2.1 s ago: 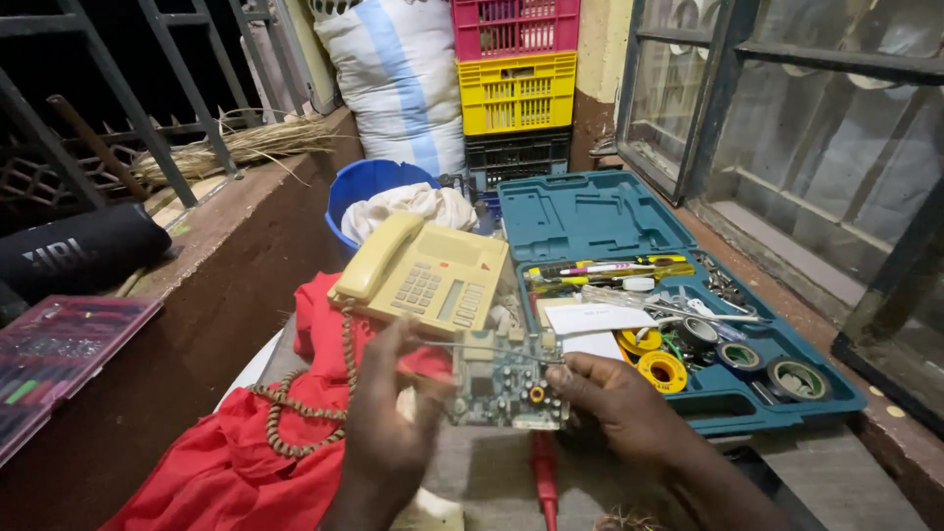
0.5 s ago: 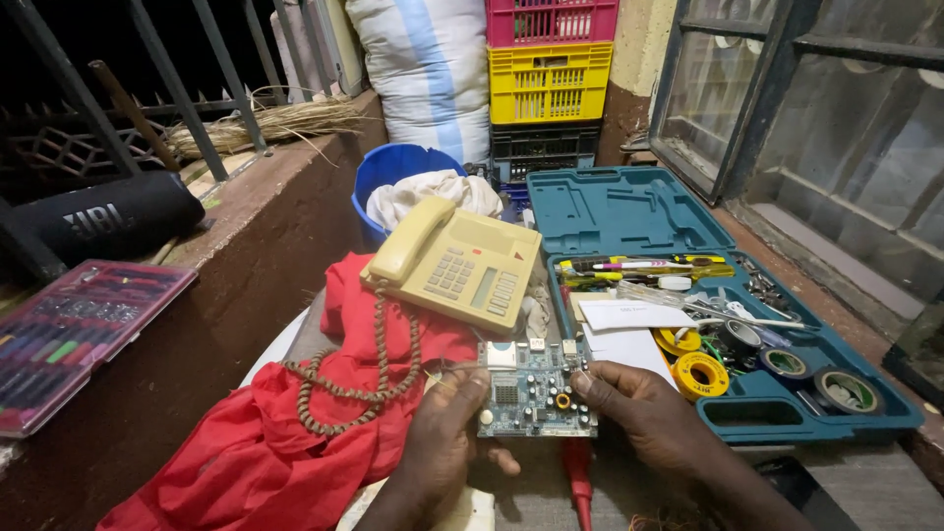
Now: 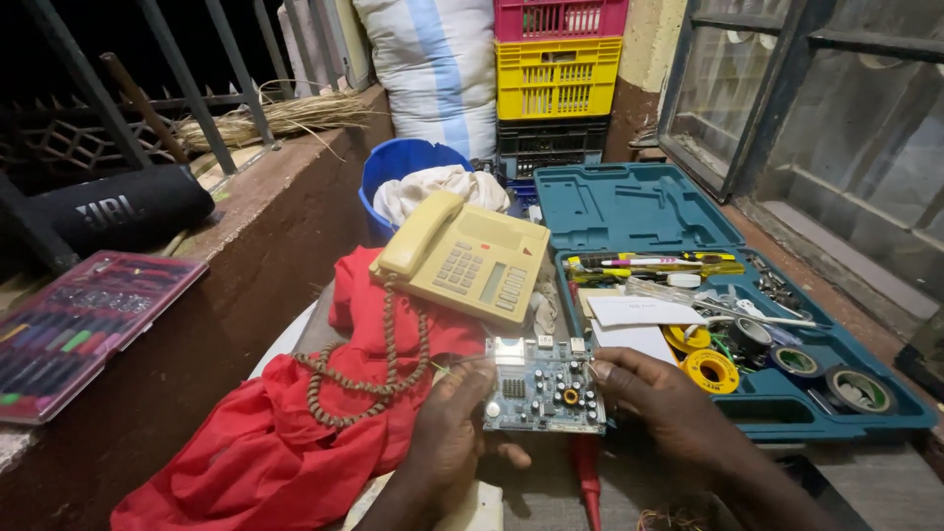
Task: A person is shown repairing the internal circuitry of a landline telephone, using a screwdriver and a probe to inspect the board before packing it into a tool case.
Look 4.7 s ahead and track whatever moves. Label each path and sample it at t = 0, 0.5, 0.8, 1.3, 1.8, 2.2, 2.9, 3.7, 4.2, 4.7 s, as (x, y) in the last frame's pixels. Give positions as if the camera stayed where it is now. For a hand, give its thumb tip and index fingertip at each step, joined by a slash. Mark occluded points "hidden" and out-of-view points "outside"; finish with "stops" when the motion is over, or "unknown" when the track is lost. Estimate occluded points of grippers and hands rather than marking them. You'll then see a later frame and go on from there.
small circuit board with grey wire: (543, 386) (541, 381) (540, 377) (538, 377) (529, 375) (527, 386) (526, 398) stops
small yellow-handled screwdriver: hidden hidden hidden hidden (629, 352) (648, 358) (597, 374) (647, 361) (639, 362) (637, 364)
left hand: (486, 370)/(509, 359) (479, 367)/(502, 353) (478, 366)/(503, 357) (478, 364)/(501, 355) (469, 362)/(497, 352) (473, 371)/(480, 348) (478, 387)/(492, 362) (481, 389)/(494, 338) stops
right hand: (603, 372)/(581, 365) (623, 372)/(591, 352) (625, 359)/(609, 316) (630, 364)/(608, 343) (620, 372)/(608, 319) (630, 362)/(593, 361) (588, 391)/(578, 333) (643, 367)/(623, 310) (635, 369)/(609, 320) (635, 377)/(606, 323)

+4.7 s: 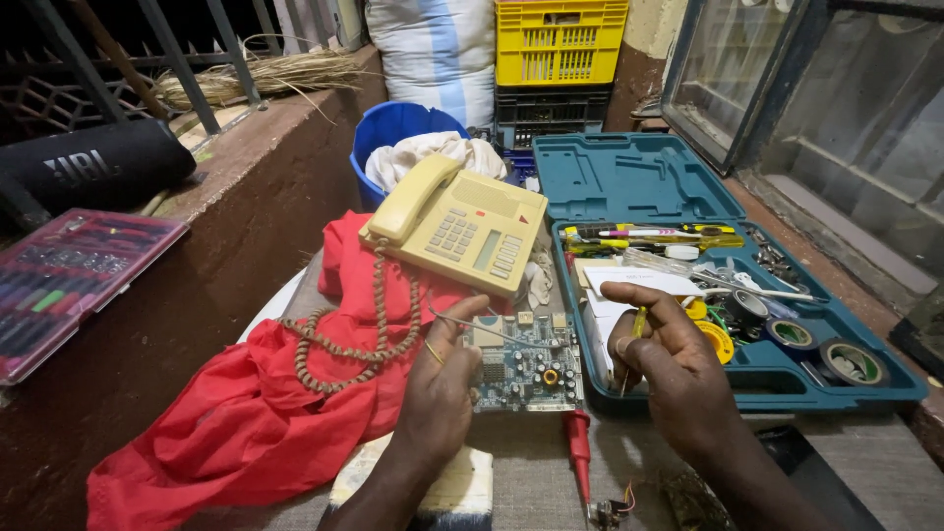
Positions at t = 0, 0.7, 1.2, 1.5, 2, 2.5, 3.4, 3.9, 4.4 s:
small yellow-handled screwdriver: (636, 333) (622, 336) (624, 334) (618, 330) (606, 336) (600, 341) (599, 338) (604, 336) (612, 332)
right hand: (634, 347)/(605, 292) (612, 337)/(601, 290) (614, 335)/(603, 290) (605, 337)/(601, 288) (588, 353)/(588, 311) (584, 358)/(582, 335) (585, 353)/(583, 331) (585, 352)/(584, 331) (599, 338)/(597, 319)

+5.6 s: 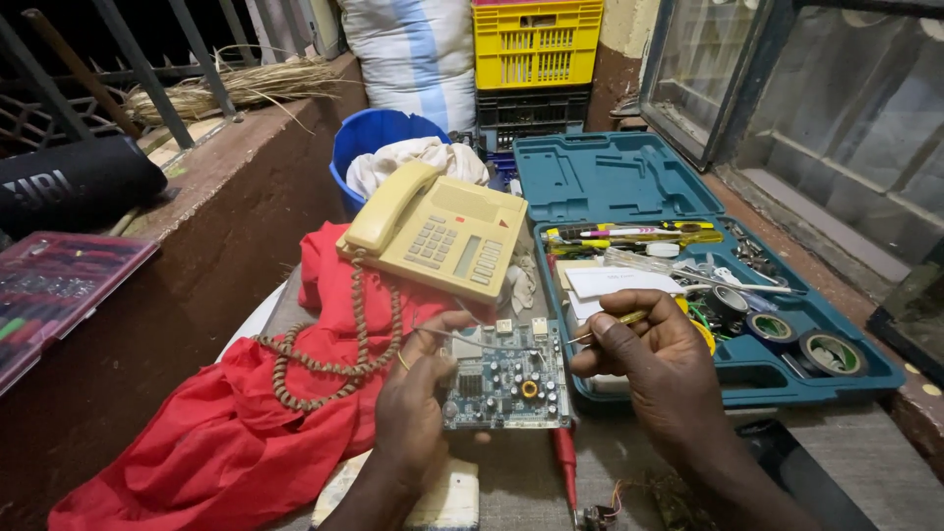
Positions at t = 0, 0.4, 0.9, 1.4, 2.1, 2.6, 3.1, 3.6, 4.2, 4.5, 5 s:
small circuit board with grey wire: (506, 379) (503, 381) (507, 385) (506, 387) (505, 395) (507, 392) (503, 398) stops
small yellow-handled screwdriver: (612, 324) (611, 324) (608, 324) (597, 330) (593, 341) (592, 337) (598, 333) (591, 338) (583, 346) stops
left hand: (447, 363)/(468, 314) (448, 368)/(474, 326) (449, 371)/(475, 324) (448, 373)/(474, 325) (447, 375)/(476, 332) (448, 373)/(476, 328) (447, 370)/(473, 331) (446, 375)/(473, 330) (446, 378)/(477, 337) stops
right hand: (603, 324)/(604, 306) (604, 325)/(604, 306) (598, 330)/(599, 309) (590, 330)/(596, 308) (592, 340)/(587, 333) (592, 332)/(594, 322) (596, 329)/(593, 320) (590, 334)/(593, 323) (585, 344)/(588, 331) (586, 341)/(589, 330) (585, 348)/(591, 340)

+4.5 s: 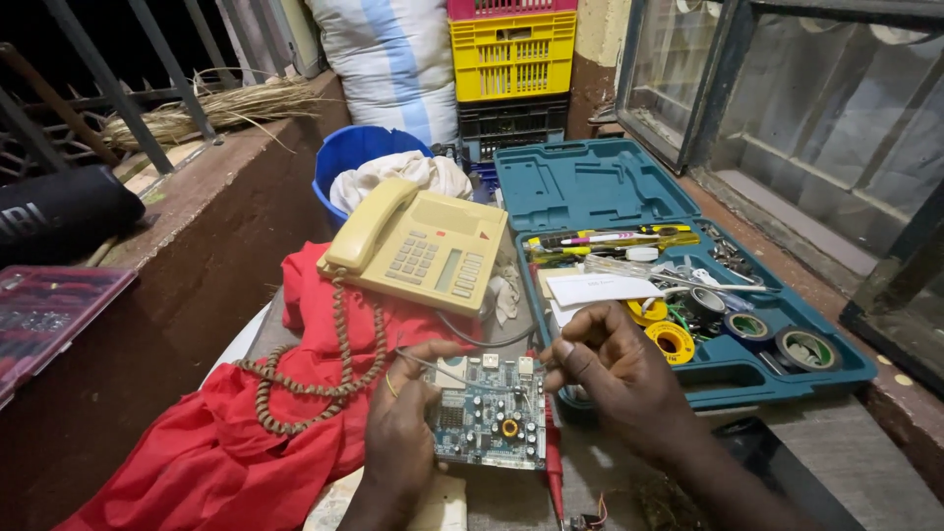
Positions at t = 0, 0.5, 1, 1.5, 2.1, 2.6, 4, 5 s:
left hand: (431, 396)/(459, 351) (433, 395)/(462, 353) (432, 398)/(463, 352) (437, 398)/(463, 355) (434, 389)/(452, 337) (449, 374)/(476, 361) (479, 388)/(484, 385) (458, 381)/(478, 370)
right hand: (566, 350)/(568, 339) (565, 358)/(570, 348) (565, 354)/(570, 342) (575, 338)/(581, 330) (559, 357)/(540, 331) (550, 378)/(537, 368) (546, 392)/(531, 366) (544, 381)/(525, 362)

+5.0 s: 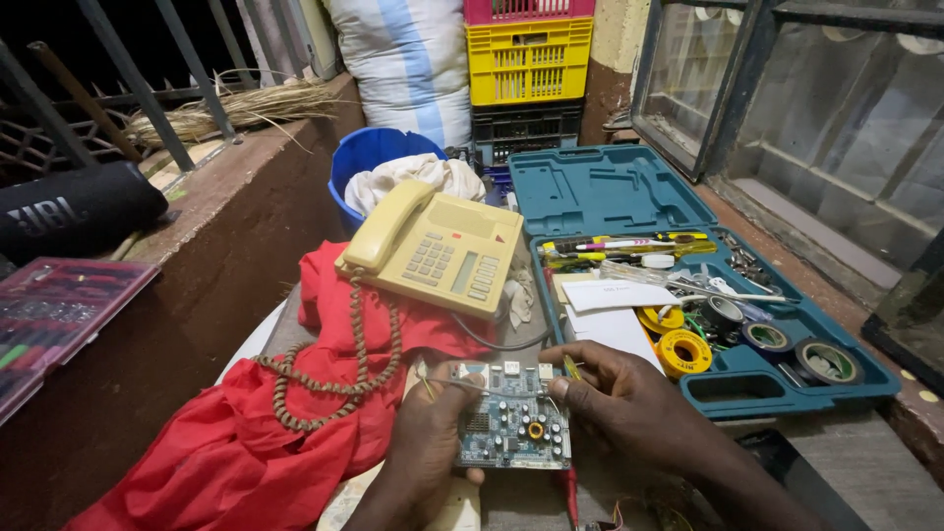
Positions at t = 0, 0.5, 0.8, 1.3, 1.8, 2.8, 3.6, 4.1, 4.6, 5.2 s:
small circuit board with grey wire: (510, 416) (511, 413) (513, 404) (530, 405) (531, 402) (513, 377) stops
small yellow-handled screwdriver: (572, 372) hidden hidden hidden hidden hidden (602, 359) stops
left hand: (473, 383)/(492, 373) (469, 372)/(492, 370) (462, 376)/(486, 355) (444, 373)/(468, 338) (427, 359)/(461, 339) (459, 371)/(481, 355) (464, 369)/(484, 354) (463, 368)/(484, 357) (458, 373)/(487, 351) (473, 376)/(480, 362)
right hand: (558, 386)/(539, 367) (570, 366)/(540, 377) (564, 368)/(550, 395) (573, 358)/(576, 402) (568, 359)/(572, 399) (576, 358)/(554, 367) (565, 364)/(560, 363) (565, 364)/(557, 363) (565, 362)/(559, 363) (559, 368)/(547, 373)

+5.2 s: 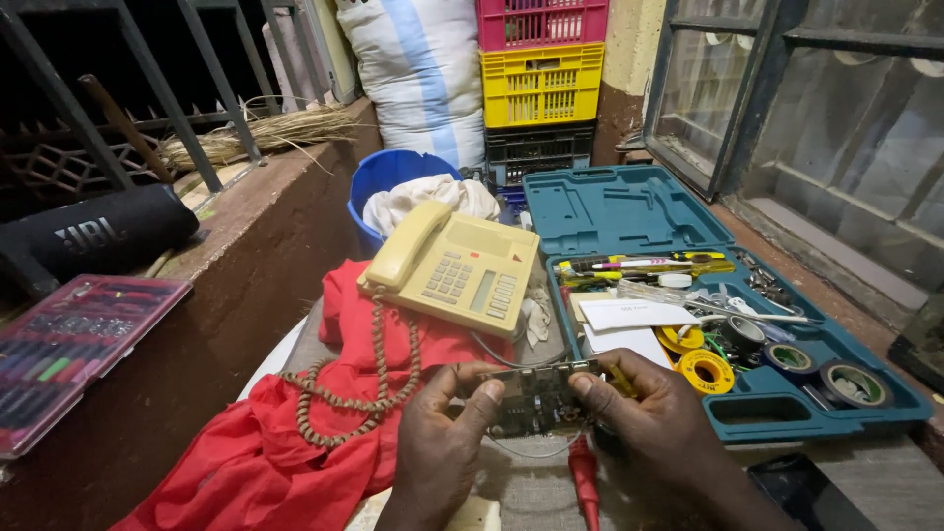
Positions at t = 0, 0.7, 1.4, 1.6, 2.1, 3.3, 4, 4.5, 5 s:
small circuit board with grey wire: (537, 400) (535, 398) (524, 399) (522, 396) (523, 394) (525, 394) (549, 363) (539, 370) (524, 397)
left hand: (494, 394)/(501, 380) (476, 385)/(488, 372) (469, 380)/(478, 372) (467, 380)/(476, 370) (468, 377)/(477, 368) (467, 380)/(476, 370) (461, 369)/(442, 345) (489, 383)/(514, 390) (480, 384)/(504, 371)
right hand: (580, 387)/(567, 392) (602, 370)/(577, 384) (601, 382)/(587, 377) (590, 402)/(577, 392) (584, 406)/(578, 407) (586, 379)/(587, 422) (607, 355)/(607, 398) (598, 360)/(599, 404) (583, 377)/(559, 407)

